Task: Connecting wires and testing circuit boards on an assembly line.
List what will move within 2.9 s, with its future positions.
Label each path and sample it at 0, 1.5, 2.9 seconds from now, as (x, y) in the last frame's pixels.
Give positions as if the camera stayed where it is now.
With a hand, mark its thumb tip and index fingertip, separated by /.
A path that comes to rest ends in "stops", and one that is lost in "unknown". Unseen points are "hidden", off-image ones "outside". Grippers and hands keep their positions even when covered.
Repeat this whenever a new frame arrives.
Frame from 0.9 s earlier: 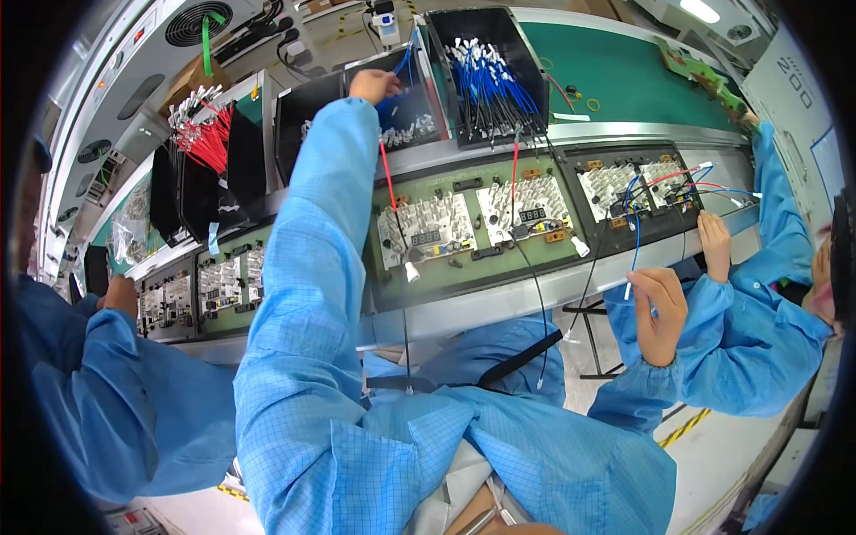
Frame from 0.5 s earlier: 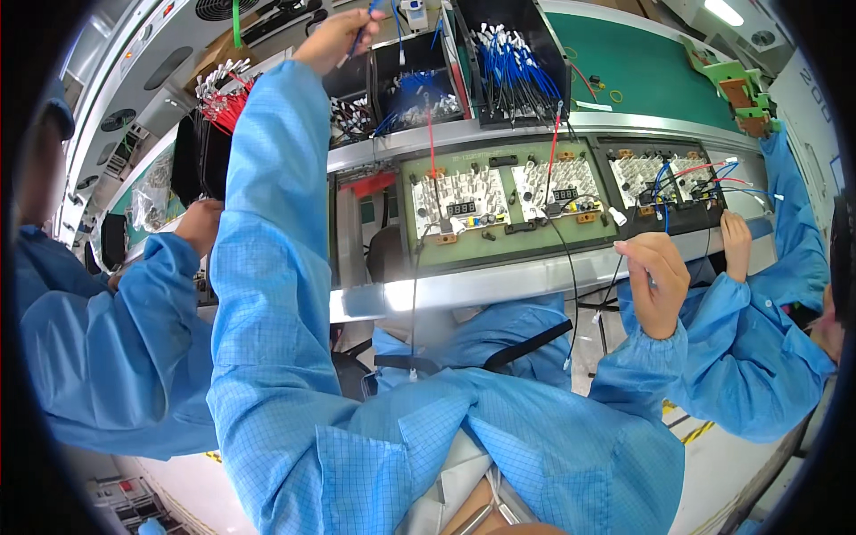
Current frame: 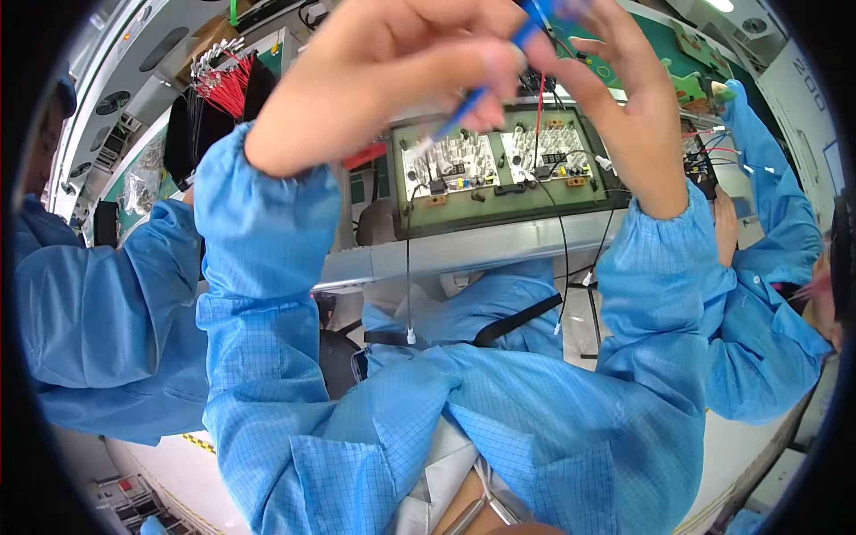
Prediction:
blue wire with white connectors: (492, 78) hidden (482, 125)
blue wire with white connectors: (540, 16) (684, 195) (726, 304)
left hand: (497, 50)/(514, 57) (366, 4)/outside (450, 162)/(453, 165)
right hand: (567, 74)/(563, 11) (699, 141)/(652, 114) (686, 265)/(656, 244)

